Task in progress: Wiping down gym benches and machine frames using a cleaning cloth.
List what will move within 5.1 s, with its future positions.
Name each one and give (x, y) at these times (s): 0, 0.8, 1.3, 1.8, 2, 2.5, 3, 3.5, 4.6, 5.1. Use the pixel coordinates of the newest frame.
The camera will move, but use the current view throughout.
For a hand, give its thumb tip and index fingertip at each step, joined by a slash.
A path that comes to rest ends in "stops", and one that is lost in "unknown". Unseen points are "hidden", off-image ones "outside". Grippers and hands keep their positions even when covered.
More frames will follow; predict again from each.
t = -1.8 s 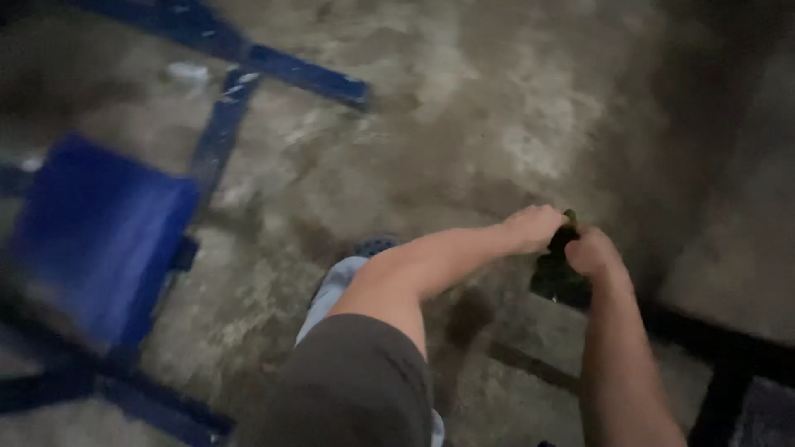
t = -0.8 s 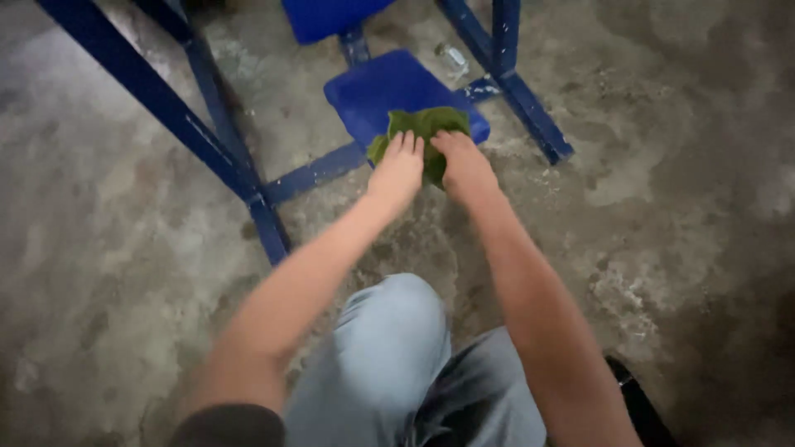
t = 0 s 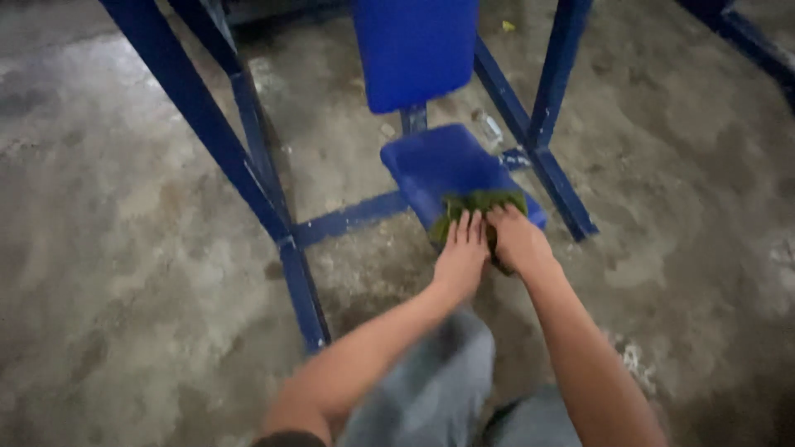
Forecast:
green cleaning cloth: (478, 216) (480, 203) (473, 194) (436, 183) (458, 195) (482, 188) (504, 184) (482, 196) (498, 185) (470, 199)
left hand: (474, 252)/(478, 217) (490, 236)/(484, 207) (492, 224)/(475, 198) (453, 214)/(431, 191) (477, 212)/(455, 196) (497, 211)/(483, 190) (520, 205)/(511, 181) (487, 226)/(480, 196) (511, 198)/(498, 176) (474, 225)/(456, 202)
right hand: (497, 237)/(487, 214) (512, 240)/(490, 204) (504, 228)/(481, 197) (452, 200)/(438, 187) (481, 208)/(463, 193) (503, 202)/(493, 186) (525, 200)/(520, 178) (496, 222)/(492, 197) (514, 198)/(509, 173) (481, 218)/(472, 194)

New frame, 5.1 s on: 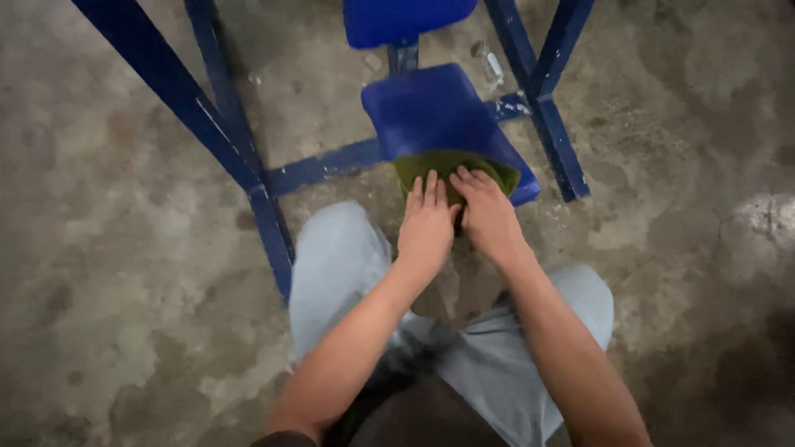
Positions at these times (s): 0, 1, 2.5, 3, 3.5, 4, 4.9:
green cleaning cloth: (456, 178) (482, 127) (417, 145) (399, 126) (388, 101) (389, 102) (424, 114)
left hand: (458, 207)/(440, 179) (476, 158)/(481, 143) (435, 169)/(409, 153) (418, 154)/(403, 130) (399, 140)/(389, 121) (399, 134)/(387, 114) (412, 145)/(418, 118)
right hand: (467, 202)/(458, 173) (492, 145)/(497, 136) (440, 156)/(421, 136) (420, 124)/(404, 115) (399, 113)/(387, 101) (407, 112)/(388, 99) (435, 132)/(432, 120)

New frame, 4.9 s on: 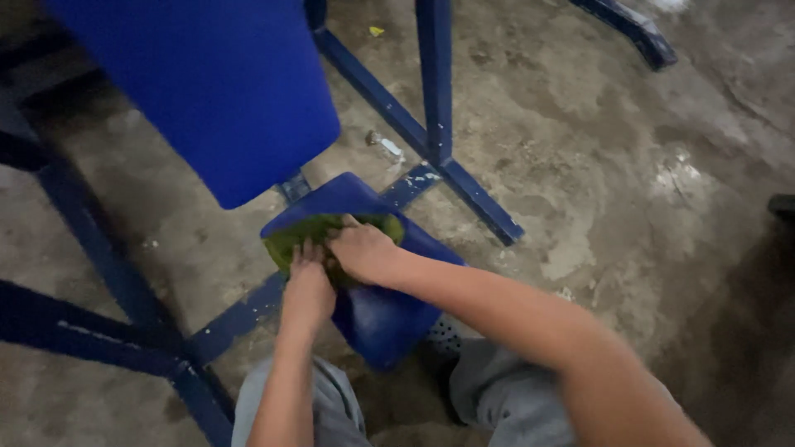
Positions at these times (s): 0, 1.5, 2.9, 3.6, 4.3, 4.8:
green cleaning cloth: (325, 241) (357, 218) (345, 199) (311, 215) (295, 218) (311, 212)
left hand: (324, 275)/(322, 244) (364, 247)/(364, 207) (354, 215)/(332, 189) (315, 227)/(305, 215) (303, 239)/(286, 222) (317, 217)/(298, 204)
right hand: (342, 257)/(336, 244) (385, 232)/(374, 212) (369, 203)/(346, 183) (327, 219)/(306, 209) (304, 226)/(291, 212) (345, 210)/(315, 197)

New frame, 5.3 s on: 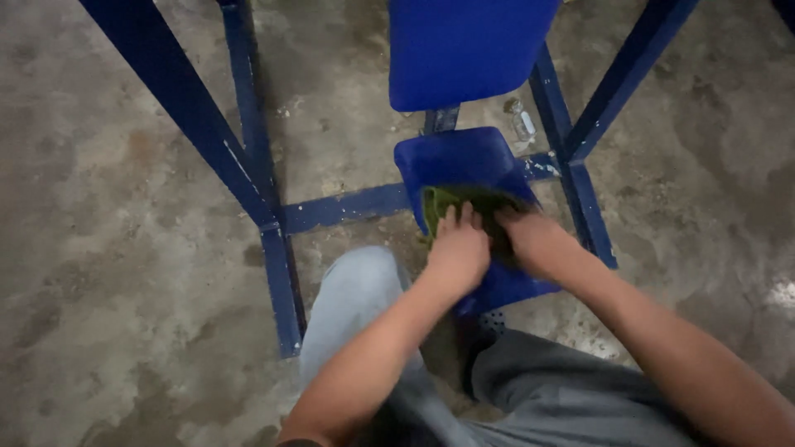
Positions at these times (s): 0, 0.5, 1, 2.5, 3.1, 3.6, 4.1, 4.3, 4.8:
green cleaning cloth: (478, 217) (476, 201) (461, 220) (276, 329) (268, 315) (272, 319) (270, 320) (270, 298) (270, 297)
left hand: (486, 242)/(475, 219) (477, 213)/(471, 187) (464, 248)/(448, 223) (275, 354)/(266, 340) (284, 333)/(265, 318) (290, 334)/(268, 321) (287, 346)/(270, 327) (286, 317)/(268, 301) (288, 314)/(269, 298)
right hand: (512, 246)/(496, 216) (497, 208)/(482, 192) (481, 230)/(470, 207) (300, 323)/(272, 326) (294, 307)/(268, 302) (295, 312)/(271, 301) (299, 319)/(274, 311) (290, 293)/(269, 279) (291, 295)/(272, 280)

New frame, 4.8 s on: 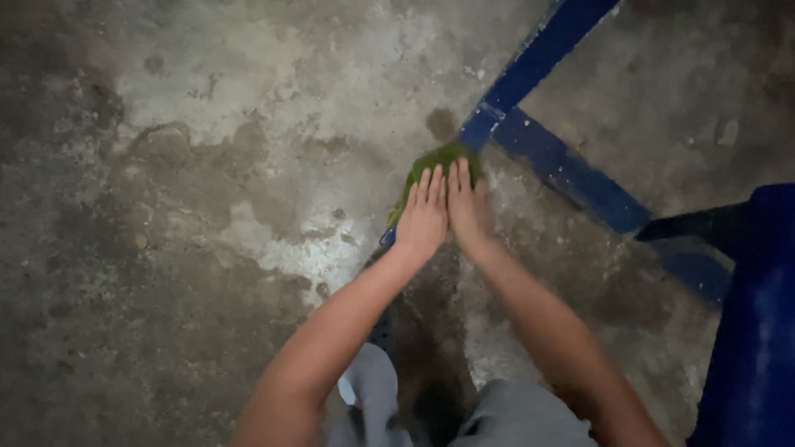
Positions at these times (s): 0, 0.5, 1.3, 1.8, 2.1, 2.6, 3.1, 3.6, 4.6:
green cleaning cloth: (439, 176) (441, 175) (460, 139) (447, 163) (469, 129) (481, 125) (489, 121) (513, 129) (543, 157)
left hand: (439, 210)/(438, 178) (437, 211)/(441, 176) (453, 173)/(454, 138) (439, 200)/(444, 166) (465, 164)/(469, 130) (464, 163)/(468, 131) (474, 159)/(486, 117) (503, 152)/(521, 128) (529, 180)/(548, 157)
right hand: (457, 195)/(457, 163) (453, 201)/(455, 166) (462, 165)/(471, 124) (442, 195)/(457, 155) (477, 153)/(483, 121) (476, 127)/(482, 119) (481, 141)/(491, 112) (516, 161)/(527, 128) (540, 187)/(559, 165)

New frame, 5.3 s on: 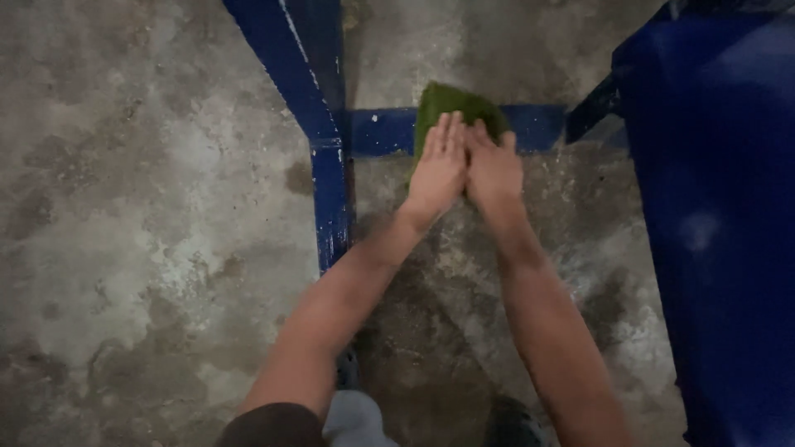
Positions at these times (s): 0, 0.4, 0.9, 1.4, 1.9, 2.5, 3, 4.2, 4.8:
green cleaning cloth: (457, 122) (392, 136) (434, 132) (486, 133) (514, 126) (520, 123) (405, 135) (372, 129) (177, 69)
left hand: (460, 158)/(466, 125) (387, 171)/(368, 132) (429, 164)/(437, 127) (482, 176)/(494, 137) (508, 163)/(522, 131) (509, 155)/(522, 125) (389, 152)/(383, 121) (375, 153)/(375, 145) (219, 117)/(165, 84)
right hand: (469, 157)/(465, 128) (396, 160)/(383, 129) (458, 164)/(452, 129) (496, 170)/(504, 134) (516, 164)/(535, 129) (523, 157)/(539, 123) (405, 161)/(399, 122) (397, 170)/(376, 131) (239, 98)/(172, 33)

